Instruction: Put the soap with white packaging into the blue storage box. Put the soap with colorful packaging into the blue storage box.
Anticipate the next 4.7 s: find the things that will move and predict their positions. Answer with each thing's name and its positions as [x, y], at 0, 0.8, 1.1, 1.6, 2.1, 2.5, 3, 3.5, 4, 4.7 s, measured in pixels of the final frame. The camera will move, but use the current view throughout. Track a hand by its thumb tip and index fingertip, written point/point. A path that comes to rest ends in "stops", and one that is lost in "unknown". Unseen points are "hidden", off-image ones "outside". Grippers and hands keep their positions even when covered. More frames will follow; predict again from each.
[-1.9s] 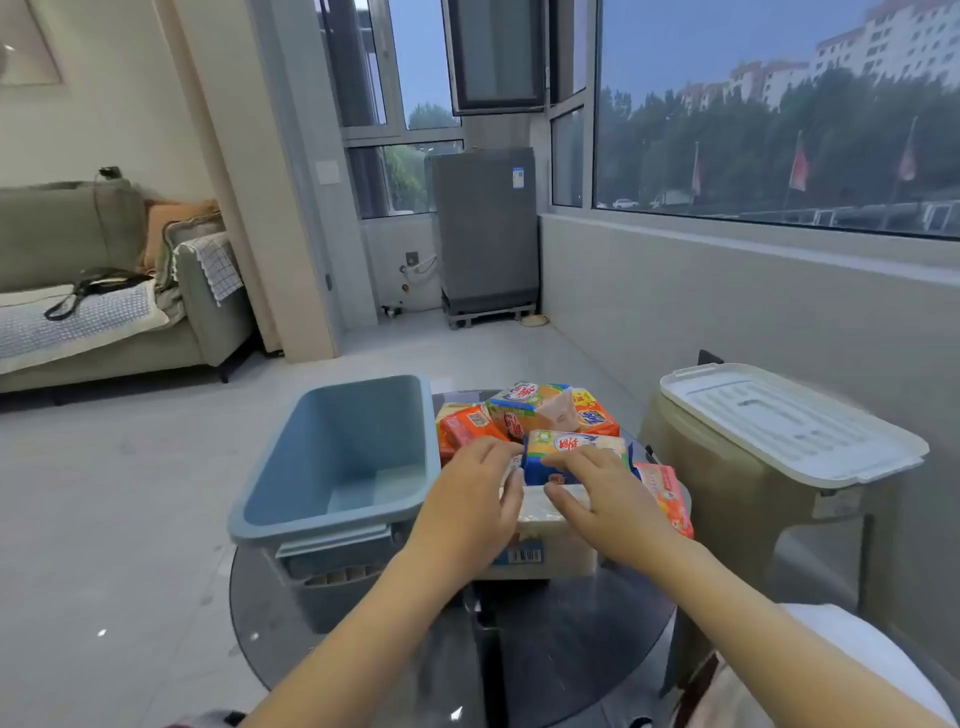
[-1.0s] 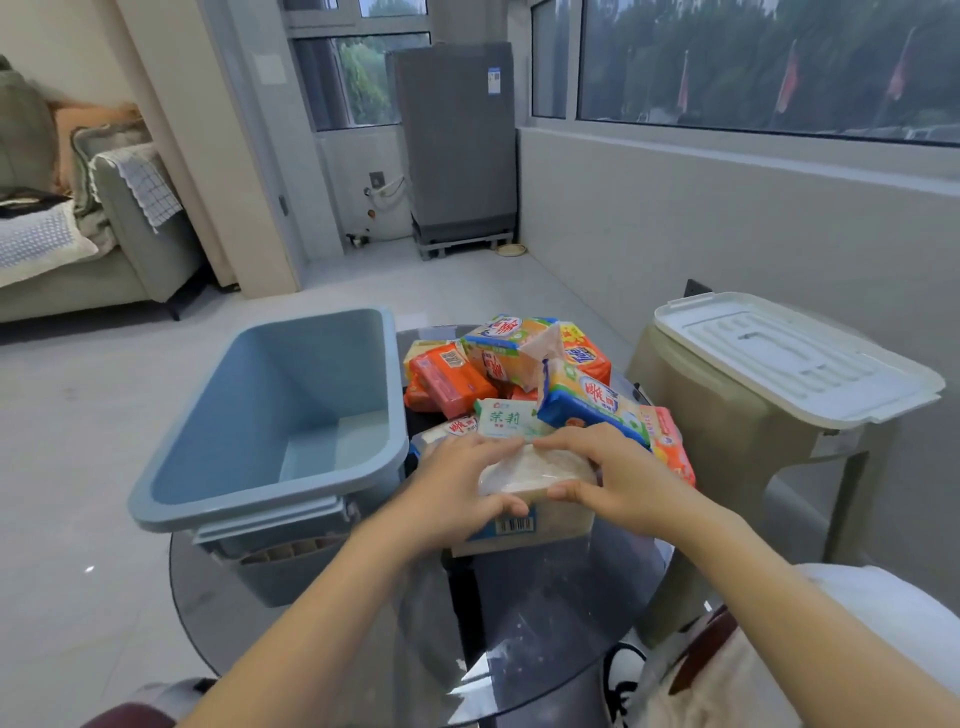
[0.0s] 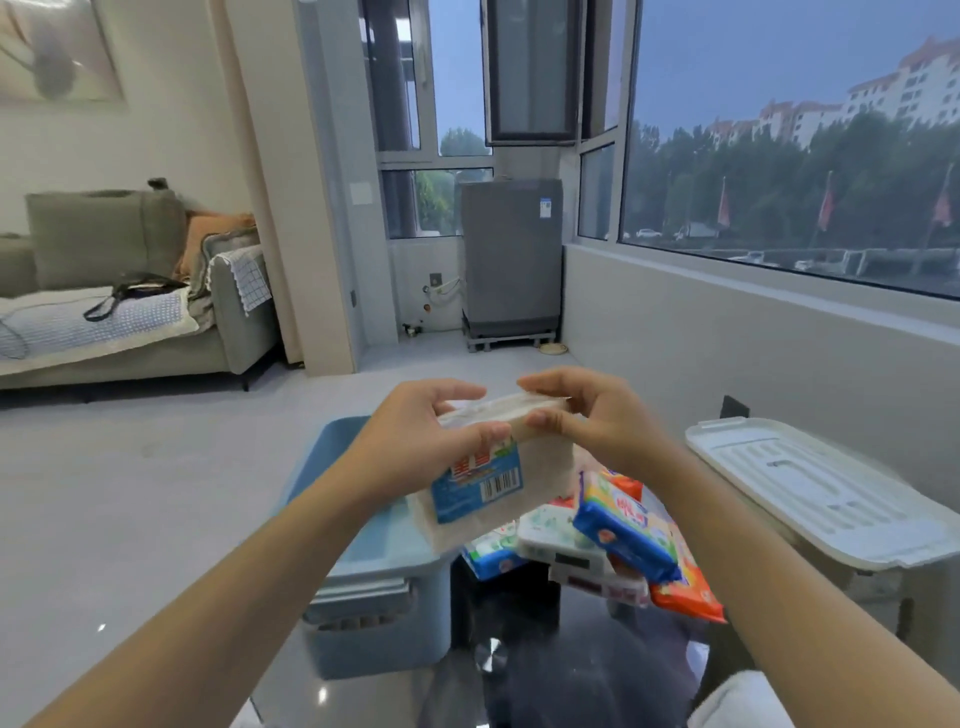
white-wrapped soap pack: [492, 473] [375, 498] [367, 519] [358, 523] [359, 525] [357, 506] stops
colorful-wrapped soap pack: [551, 456] [551, 456] [551, 456] [551, 456] [551, 456] [551, 456] [551, 456] [556, 449] [543, 415] [423, 402]
left hand: [506, 425]/[492, 388] [389, 458]/[358, 451] [387, 490]/[358, 463] [382, 476]/[374, 449] [386, 474]/[373, 457] [389, 424]/[389, 426] [505, 396]/[508, 407] [547, 430]/[536, 434] [524, 393]/[518, 372] [423, 376]/[422, 382]
right hand: [522, 414]/[514, 381] [428, 447]/[448, 419] [429, 450]/[449, 418] [430, 451]/[450, 417] [431, 451]/[449, 418] [442, 446]/[446, 420] [559, 437]/[559, 422] [543, 460]/[575, 421] [555, 414]/[574, 396] [454, 403]/[438, 416]

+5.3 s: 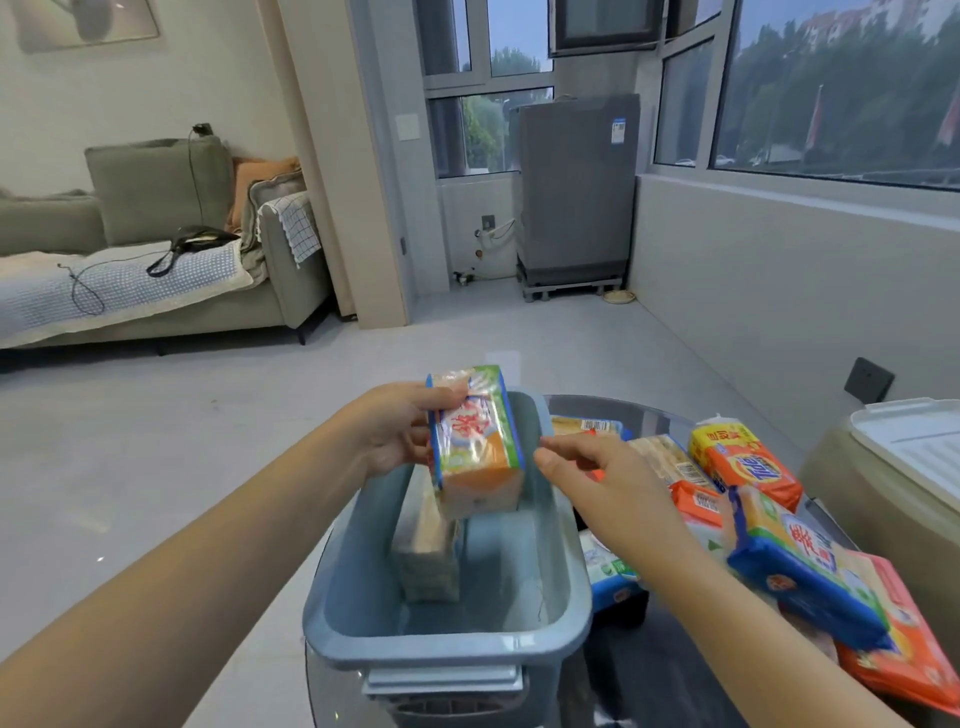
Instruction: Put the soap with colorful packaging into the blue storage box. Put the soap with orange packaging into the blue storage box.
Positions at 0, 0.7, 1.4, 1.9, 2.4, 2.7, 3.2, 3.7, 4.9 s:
colorful-wrapped soap pack: [474, 440] [499, 509] [501, 513] [503, 510] [508, 497] stops
orange and yellow Tide soap: [746, 462] [746, 462] [746, 462] [746, 462] [746, 462] [746, 462] [746, 462] [747, 467] [560, 411]
left hand: [467, 397]/[466, 406] [505, 476]/[488, 457] [520, 520]/[514, 487] [525, 513]/[509, 481] [536, 427]/[546, 423] [637, 447]/[645, 443] [746, 450]/[729, 451] [724, 427]/[703, 439] [556, 340]/[542, 357]
right hand: [538, 443]/[531, 427] [528, 487]/[535, 429] [533, 483]/[541, 427] [536, 482]/[539, 431] [594, 482]/[587, 443] [694, 470]/[679, 450] [768, 473]/[767, 457] [766, 474]/[764, 487] [596, 441]/[581, 418]

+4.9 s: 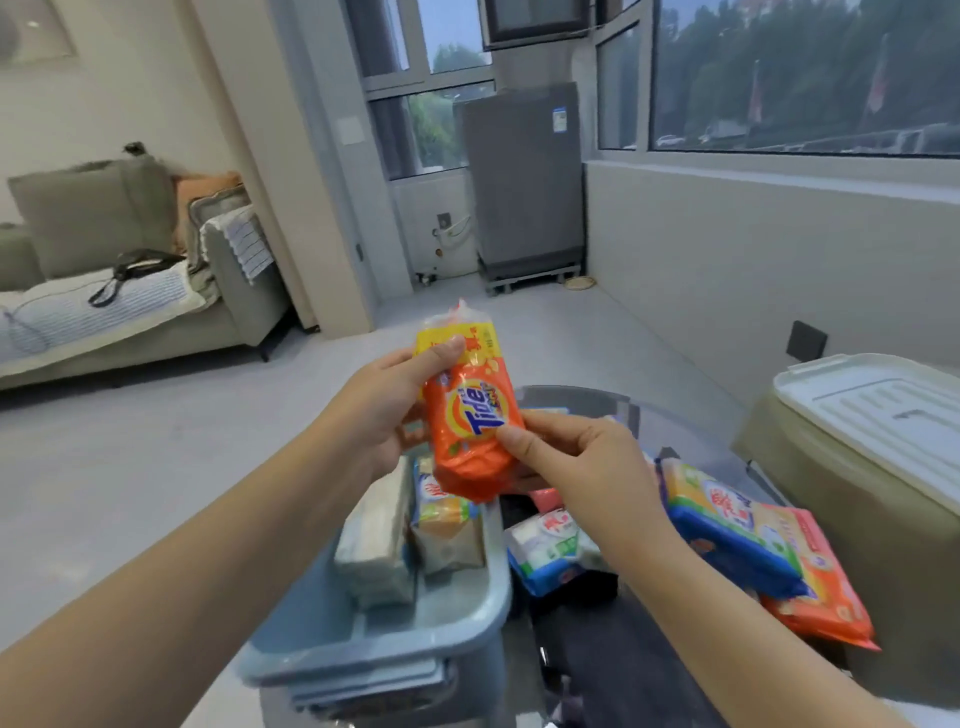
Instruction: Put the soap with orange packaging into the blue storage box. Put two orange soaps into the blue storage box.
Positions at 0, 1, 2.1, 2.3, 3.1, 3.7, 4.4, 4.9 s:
orange and yellow Tide soap: [470, 407] [446, 579] [447, 589] stops
orange soap bar with barcode: [541, 454] [541, 454] [541, 454] [541, 454] [541, 454] [548, 470] [566, 432] [459, 360]
orange soap bar with barcode: [633, 482] [633, 482] [633, 482] [633, 482] [633, 482] [630, 486] [639, 449] [573, 406]
left hand: [464, 338]/[456, 355] [449, 553]/[454, 553] [439, 449]/[450, 459] [484, 425]/[495, 437] [586, 424]/[546, 409] [561, 424]/[536, 419] [582, 393]/[572, 386] [466, 297]/[464, 296]
right hand: [500, 433]/[492, 412] [447, 492]/[439, 461] [488, 517]/[480, 451] [544, 483]/[530, 437] [617, 449]/[612, 443] [614, 459]/[621, 461] [632, 402]/[627, 397] [586, 335]/[575, 325]

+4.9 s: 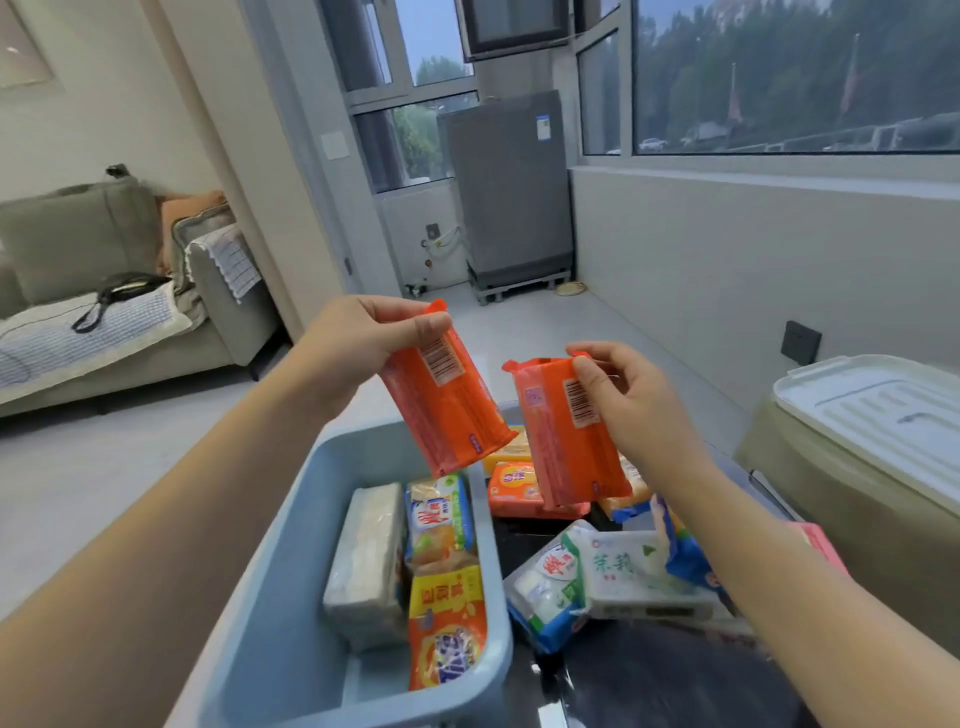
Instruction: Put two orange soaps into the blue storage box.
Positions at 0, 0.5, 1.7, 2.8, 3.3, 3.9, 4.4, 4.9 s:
orange soap bar with barcode: [444, 390] [294, 586] [344, 657] [308, 528] stops
orange soap bar with barcode: [569, 431] [435, 511] [430, 516] [392, 576] [359, 651] [360, 660] [368, 669] [377, 675]
left hand: [450, 321]/[449, 318] [365, 488]/[361, 490] [382, 593]/[391, 582] [335, 456]/[353, 450] [321, 528]/[322, 475] [328, 528]/[329, 482] [329, 526]/[334, 487] [324, 530]/[332, 491]
right hand: [578, 354]/[566, 343] [446, 410]/[453, 413] [448, 421]/[444, 434] [374, 499]/[395, 496] [355, 584]/[350, 584] [363, 609]/[352, 606] [344, 629]/[358, 606] [388, 627]/[381, 607]

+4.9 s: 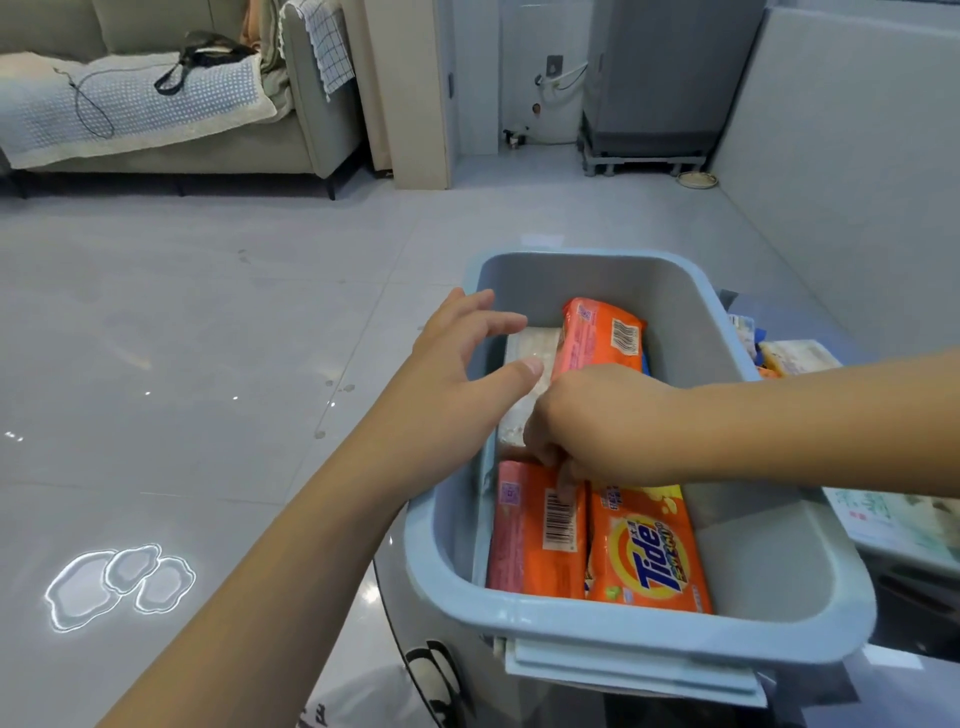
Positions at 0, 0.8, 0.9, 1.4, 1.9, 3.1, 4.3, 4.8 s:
orange soap bar with barcode: [602, 345] [602, 345] [602, 345] [602, 345] [602, 345] [547, 422] [534, 512] [535, 489]
left hand: [532, 355]/[540, 310] [482, 368]/[461, 287] [482, 367]/[462, 288] [480, 361]/[456, 284] [480, 363]/[455, 287] [481, 357]/[456, 290] [482, 360]/[457, 294] [485, 347]/[455, 293]
right hand: [549, 484]/[554, 462] [517, 512]/[506, 419] [491, 498]/[504, 423] [516, 490]/[496, 414] [495, 460]/[489, 410] [528, 446]/[499, 373] [508, 485]/[543, 436] [510, 446]/[540, 423]

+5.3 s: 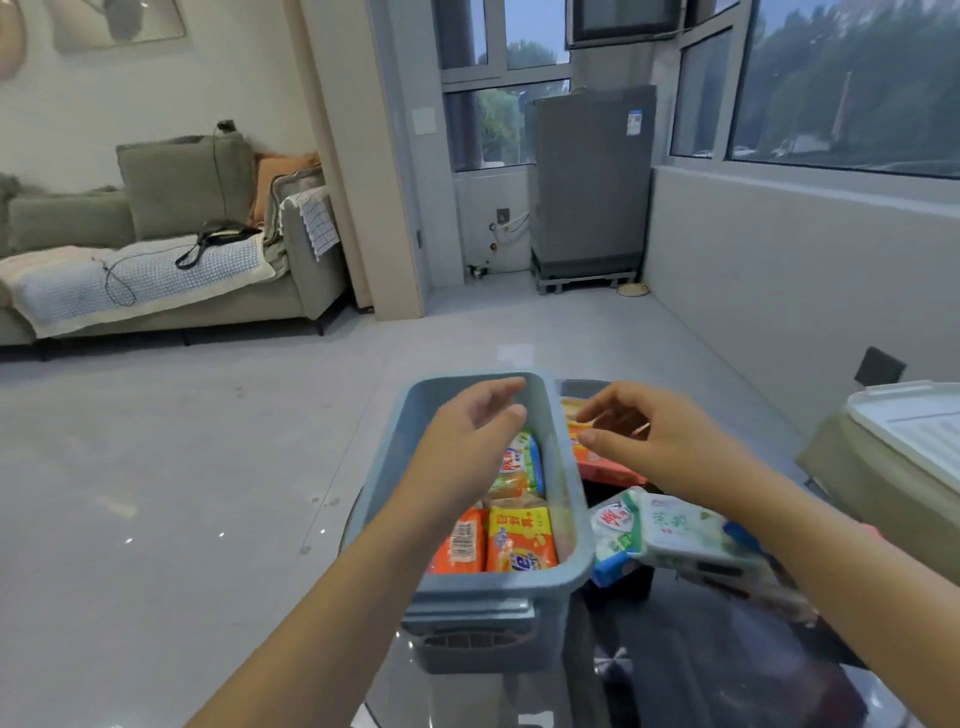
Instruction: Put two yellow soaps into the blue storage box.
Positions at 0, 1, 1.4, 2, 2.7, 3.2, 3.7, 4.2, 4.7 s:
yellow soap with blue edges: [574, 410] [574, 410] [594, 414] [592, 413] [592, 342] [522, 364] [493, 438] [518, 453] [514, 453]
yellow soap with blue edges: [663, 438] [663, 438] [672, 451] [662, 459] [648, 457] [656, 397] [617, 385] [591, 401] [572, 398]
left hand: [519, 403]/[530, 374] [647, 408]/[626, 395] [615, 424]/[600, 406] [614, 427]/[596, 404] [590, 303]/[568, 330] [518, 316]/[508, 346] [489, 387]/[482, 417] [515, 432]/[503, 437] [509, 356]/[513, 383]
right hand: [574, 433]/[575, 423] [670, 443]/[693, 433] [659, 457]/[697, 461] [651, 456]/[681, 462] [635, 460]/[661, 455] [646, 395]/[647, 403] [614, 368]/[610, 384] [586, 386]/[581, 400] [572, 384]/[561, 397]

